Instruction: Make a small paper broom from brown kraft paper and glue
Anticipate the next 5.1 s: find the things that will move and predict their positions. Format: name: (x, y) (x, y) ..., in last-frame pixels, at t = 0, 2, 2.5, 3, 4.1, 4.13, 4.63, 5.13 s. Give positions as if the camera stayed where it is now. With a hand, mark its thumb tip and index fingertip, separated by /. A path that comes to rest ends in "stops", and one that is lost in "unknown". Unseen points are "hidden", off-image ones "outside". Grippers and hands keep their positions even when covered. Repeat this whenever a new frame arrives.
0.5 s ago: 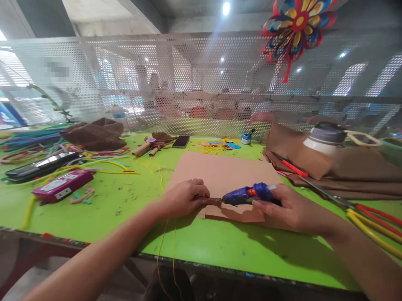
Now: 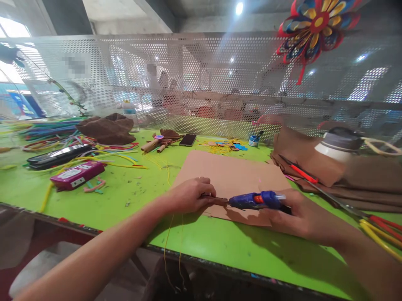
blue hot glue gun: (259, 201) (257, 210) (259, 213) hidden (255, 204) (255, 204) (261, 202) (259, 202)
right hand: (261, 214)/(258, 217) (263, 224)/(254, 210) (265, 226)/(253, 211) unknown

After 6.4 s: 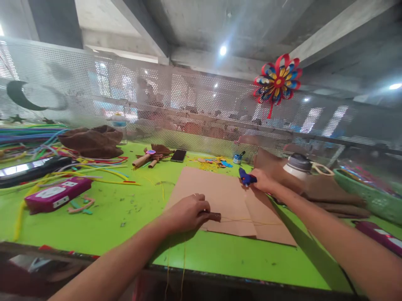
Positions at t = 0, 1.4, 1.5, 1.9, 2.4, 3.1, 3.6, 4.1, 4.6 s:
tan kraft paper sheet: (227, 203) (227, 203) (227, 203) (227, 203) (227, 203) (227, 202) (225, 200) (219, 203) (219, 204)
left hand: (215, 216)/(210, 218) (207, 214)/(204, 217) (209, 216)/(204, 219) (213, 216)/(207, 219) (211, 216)/(206, 220) (207, 218)/(203, 222) (205, 219)/(200, 222) (206, 217)/(203, 221) (211, 217)/(204, 221)
right hand: (251, 183)/(247, 181) (234, 203)/(226, 203) (234, 204)/(226, 203) (233, 207)/(226, 203) (232, 211)/(226, 205) (223, 230)/(224, 236) (223, 224)/(224, 231) (223, 217)/(223, 221) (221, 214)/(221, 221)

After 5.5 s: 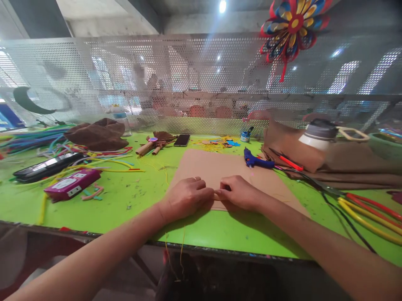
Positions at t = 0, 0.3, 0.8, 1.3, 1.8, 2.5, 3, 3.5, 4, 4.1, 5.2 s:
dark brown paper roll with yellow string: (205, 194) (205, 195) (210, 194) (212, 192) (212, 192) (210, 192) (210, 191) (210, 191) (203, 185) stops
tan kraft paper sheet: (217, 184) (218, 184) (221, 186) (222, 188) (221, 188) (228, 187) (225, 186) (225, 187) (225, 187) (225, 187) (217, 187)
left hand: (212, 199)/(208, 200) (210, 198)/(211, 200) (211, 198)/(215, 200) (210, 197)/(214, 199) (211, 197)/(215, 198) (211, 194)/(213, 197) (210, 198)/(213, 198) (212, 193)/(212, 196) (211, 190)/(211, 191) (211, 189)/(211, 190) (212, 189)/(213, 188)
right hand: (217, 192)/(224, 196) (217, 192)/(224, 197) (228, 199)/(225, 199) (229, 198)/(223, 201) (228, 198)/(228, 203) (245, 194)/(247, 200) (232, 201)/(232, 201) (231, 195)/(235, 199) (239, 193)/(241, 200) (240, 192)/(241, 199) (223, 195)/(221, 196)

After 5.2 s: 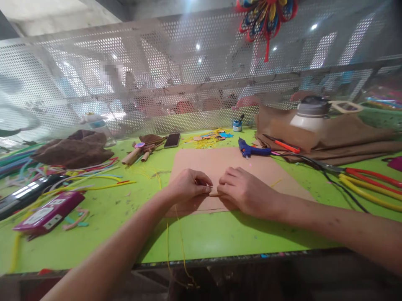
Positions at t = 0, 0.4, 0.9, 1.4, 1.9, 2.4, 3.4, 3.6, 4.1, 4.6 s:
dark brown paper roll with yellow string: (199, 186) hidden hidden hidden hidden hidden (179, 183) stops
tan kraft paper sheet: (215, 187) (213, 187) (213, 185) (215, 185) (217, 183) (220, 183) (225, 179) (225, 179) (227, 179) (231, 177)
left hand: (210, 191)/(212, 188) (209, 190)/(208, 190) (215, 191)/(211, 194) (214, 189)/(212, 191) (214, 188)/(214, 190) (215, 188)/(214, 193) (218, 186)/(217, 189) (216, 184)/(215, 189) stops
right hand: (222, 196)/(221, 196) (216, 193)/(220, 195) (216, 190)/(219, 194) (219, 187)/(221, 192) (221, 187)/(220, 191) (229, 185)/(228, 189) (230, 179)/(231, 188) (237, 178)/(234, 182) (244, 181)/(242, 187) (252, 168)/(247, 170)

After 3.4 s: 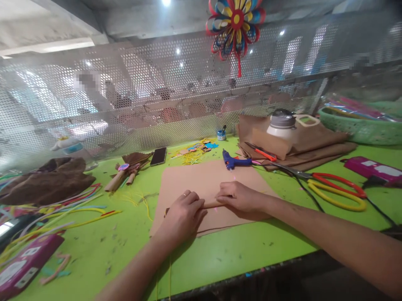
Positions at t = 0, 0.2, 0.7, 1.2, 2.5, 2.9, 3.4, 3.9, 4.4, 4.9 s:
left hand: (206, 209)/(206, 210) (204, 206)/(205, 210) (206, 205)/(204, 211) (205, 205)/(206, 208) (204, 205)/(207, 203) (204, 205)/(207, 204) (205, 204)/(207, 203) (204, 206)/(208, 204) (205, 207)/(206, 197) (201, 210)/(203, 209)
right hand: (217, 199)/(219, 207) (223, 198)/(221, 201) (230, 201)/(229, 205) (235, 188)/(231, 190) (235, 199)/(236, 202) (228, 199)/(227, 202) (227, 197)/(227, 202) (228, 203)/(226, 206) (225, 200)/(222, 201) (226, 203)/(223, 207)

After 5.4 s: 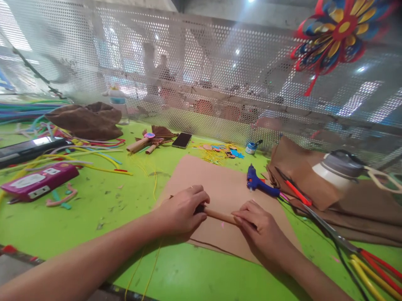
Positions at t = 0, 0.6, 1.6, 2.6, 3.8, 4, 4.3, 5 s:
tan kraft paper sheet: (221, 212) (225, 214) (233, 210) (229, 213) (225, 221) (224, 223) (223, 222) (224, 218)
left hand: (204, 215)/(207, 209) (210, 210)/(203, 215) (217, 211)/(219, 213) (213, 213)/(219, 211) (205, 217)/(213, 213) (207, 215)/(208, 218) (208, 215)/(207, 218) (208, 213)/(207, 214)
right hand: (239, 217)/(233, 223) (248, 226)/(239, 222) (255, 214)/(250, 213) (248, 226)/(240, 223) (244, 230)/(239, 237) (244, 232)/(242, 242) (245, 234)/(237, 233) (245, 231)/(238, 231)

